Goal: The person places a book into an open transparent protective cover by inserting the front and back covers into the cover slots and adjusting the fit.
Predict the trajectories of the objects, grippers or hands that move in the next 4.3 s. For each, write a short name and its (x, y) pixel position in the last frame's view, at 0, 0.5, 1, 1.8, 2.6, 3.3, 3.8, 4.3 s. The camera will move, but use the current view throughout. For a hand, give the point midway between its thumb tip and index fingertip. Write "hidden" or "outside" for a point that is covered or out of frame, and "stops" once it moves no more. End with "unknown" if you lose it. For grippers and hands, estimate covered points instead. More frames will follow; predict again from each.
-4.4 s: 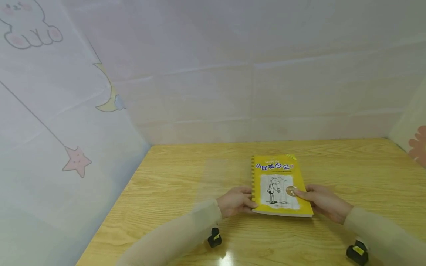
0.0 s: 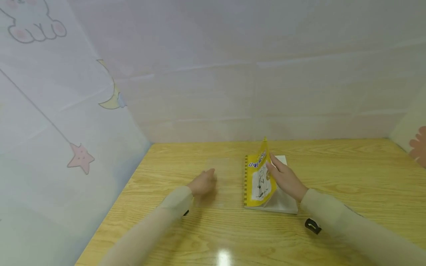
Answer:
right hand: (273, 158) (261, 158) (245, 165) (237, 182) (237, 182) (233, 181) (231, 179) (232, 175)

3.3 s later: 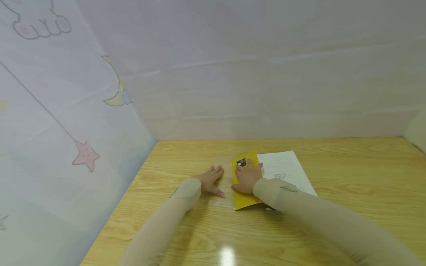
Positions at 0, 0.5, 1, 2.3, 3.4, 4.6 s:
right hand: (239, 180) (237, 177) (238, 174) (257, 178) (252, 185) unknown

